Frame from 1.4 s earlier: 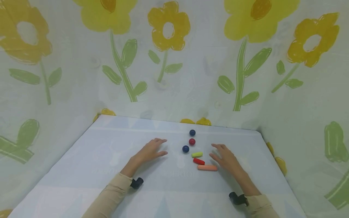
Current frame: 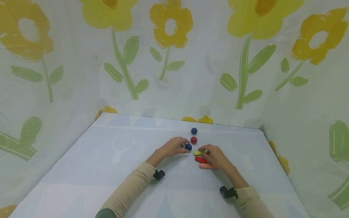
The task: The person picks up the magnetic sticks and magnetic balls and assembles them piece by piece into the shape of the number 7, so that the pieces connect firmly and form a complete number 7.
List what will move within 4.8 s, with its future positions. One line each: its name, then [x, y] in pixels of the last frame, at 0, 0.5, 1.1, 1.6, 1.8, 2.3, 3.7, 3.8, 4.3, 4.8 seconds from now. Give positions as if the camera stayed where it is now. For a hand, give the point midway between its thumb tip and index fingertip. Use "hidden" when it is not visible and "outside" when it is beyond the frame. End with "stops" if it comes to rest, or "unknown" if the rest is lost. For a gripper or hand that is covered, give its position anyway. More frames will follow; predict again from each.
blue magnetic ball: [188, 147] [188, 147] [187, 146] [183, 146] [182, 147] [181, 148] [178, 144] stops
short yellow-green magnetic stick: [198, 153] [199, 153] [198, 152] [198, 152] [198, 152] [198, 153] [196, 151] [195, 150] [190, 148] [187, 147]
left hand: [189, 148] [190, 148] [189, 148] [185, 148] [184, 148] [182, 149] [179, 145] stops
right hand: [199, 154] [199, 154] [199, 154] [199, 154] [199, 154] [199, 154] [197, 152] [196, 151] [191, 149] [188, 148]

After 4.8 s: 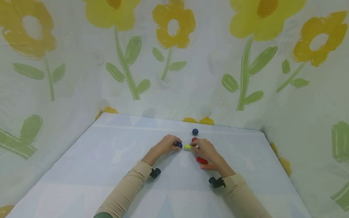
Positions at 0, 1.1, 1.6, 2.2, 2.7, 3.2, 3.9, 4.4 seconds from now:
right hand: [189, 148] [188, 149] [190, 149] [199, 150] [201, 150] [201, 148] [198, 143] [196, 143]

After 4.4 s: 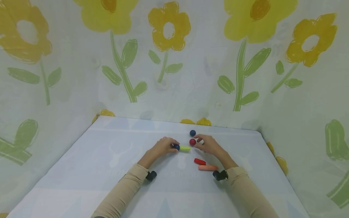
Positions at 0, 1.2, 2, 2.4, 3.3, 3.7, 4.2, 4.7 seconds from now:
red magnetic ball: [193, 142] [193, 142] [194, 143] [195, 145] [196, 148] stops
right hand: [193, 144] [191, 143] [192, 145] [194, 147] [195, 151] [194, 152] stops

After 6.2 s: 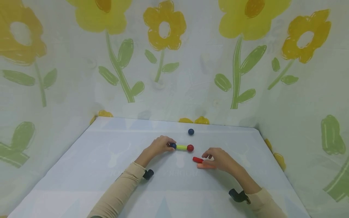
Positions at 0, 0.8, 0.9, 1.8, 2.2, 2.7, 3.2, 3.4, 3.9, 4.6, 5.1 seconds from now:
long orange magnetic stick: [207, 166] [205, 166] [205, 167] [205, 167] [202, 163] [194, 160] [190, 159] [189, 160] [186, 164] [186, 162] [189, 160]
right hand: [201, 162] [204, 169] [204, 169] [204, 169] [199, 165] [190, 162] [188, 160] [186, 159] [183, 162] [184, 160] [187, 158]

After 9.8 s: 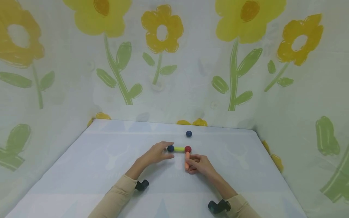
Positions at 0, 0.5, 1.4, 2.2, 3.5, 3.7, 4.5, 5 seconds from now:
left hand: [173, 151] [178, 158] [184, 158] [187, 158] [188, 159] stops
right hand: [186, 159] [186, 158] [187, 157] [189, 155] [189, 156] [188, 156] [186, 161] [196, 156]

